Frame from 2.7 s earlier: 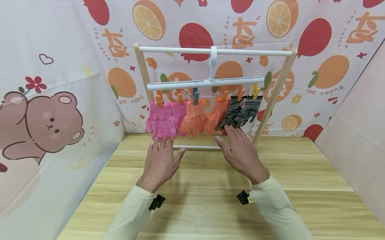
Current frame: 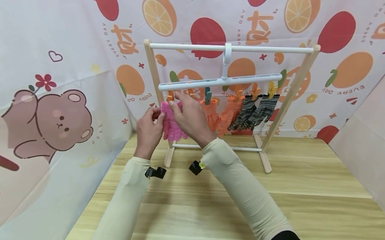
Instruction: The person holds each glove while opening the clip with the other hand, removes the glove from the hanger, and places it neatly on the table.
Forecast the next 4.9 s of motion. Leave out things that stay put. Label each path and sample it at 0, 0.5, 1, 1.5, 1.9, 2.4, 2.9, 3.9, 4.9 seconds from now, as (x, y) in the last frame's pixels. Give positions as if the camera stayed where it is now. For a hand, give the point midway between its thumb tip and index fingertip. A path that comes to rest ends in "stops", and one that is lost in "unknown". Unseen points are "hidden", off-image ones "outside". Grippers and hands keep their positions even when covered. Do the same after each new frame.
pink knit glove: (171, 123) (169, 123) (167, 123) (165, 124) (161, 127) (157, 130) (155, 132) (154, 137) (152, 144)
left hand: (152, 111) (151, 110) (150, 109) (148, 110) (144, 113) (139, 117) (138, 119) (136, 123) (135, 131)
right hand: (161, 97) (157, 93) stops

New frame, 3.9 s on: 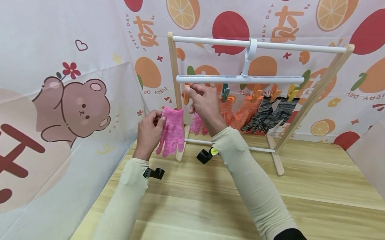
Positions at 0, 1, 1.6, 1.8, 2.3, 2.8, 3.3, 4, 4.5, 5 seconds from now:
pink knit glove: (171, 131) (168, 138) (167, 140) (167, 140) (168, 141) (166, 143) (164, 145) (164, 149) (165, 149) (166, 151)
left hand: (154, 116) (152, 124) (152, 126) (152, 126) (152, 126) (151, 128) (149, 129) (149, 133) (150, 135) (152, 137)

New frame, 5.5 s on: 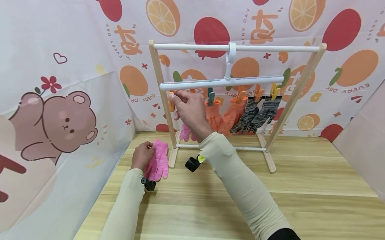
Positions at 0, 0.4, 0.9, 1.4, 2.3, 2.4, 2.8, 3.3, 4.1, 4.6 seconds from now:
pink knit glove: (186, 132) (186, 132) (186, 132) (186, 132) (186, 132) (186, 132) (187, 122) (189, 122) (189, 123) (190, 125)
orange plastic clip: (171, 103) (172, 104) (172, 103) (172, 103) (172, 98) (171, 97) stops
left hand: (143, 148) (145, 148) (143, 149) (143, 150) (170, 119) (173, 117) (173, 113) stops
right hand: (158, 95) (159, 95) (159, 94) (159, 94) (160, 93) (161, 93) (173, 90) (182, 90) (178, 90) (178, 89)

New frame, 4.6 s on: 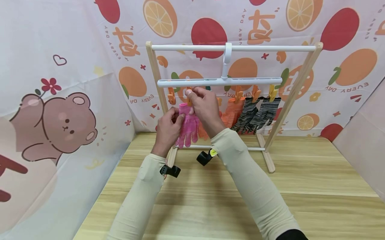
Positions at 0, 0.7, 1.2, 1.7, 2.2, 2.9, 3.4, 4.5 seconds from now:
pink knit glove: (188, 125) (186, 126) (184, 127) (183, 127) (179, 130) (176, 131) stops
left hand: (174, 114) (172, 116) (170, 118) (169, 118) (165, 120) (160, 121) stops

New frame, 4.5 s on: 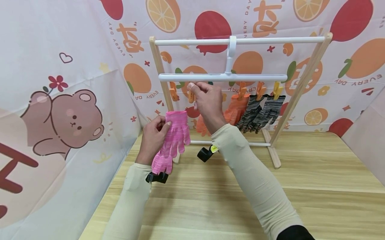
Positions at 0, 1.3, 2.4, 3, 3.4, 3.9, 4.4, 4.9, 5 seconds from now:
pink knit glove: (176, 133) (173, 133) (168, 135) (166, 135) (164, 135) (162, 136) (159, 138) stops
left hand: (160, 122) (156, 122) (151, 125) (149, 125) (147, 125) (145, 125) (143, 126) (140, 127) (139, 127)

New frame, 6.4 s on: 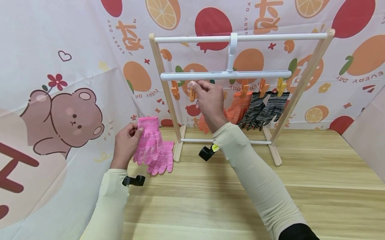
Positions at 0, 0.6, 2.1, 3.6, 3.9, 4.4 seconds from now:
pink knit glove: (149, 140) (144, 142) (138, 150) (142, 153) (142, 155) (143, 156)
left hand: (131, 128) (128, 130) (123, 139) (127, 141) (128, 143) (129, 145)

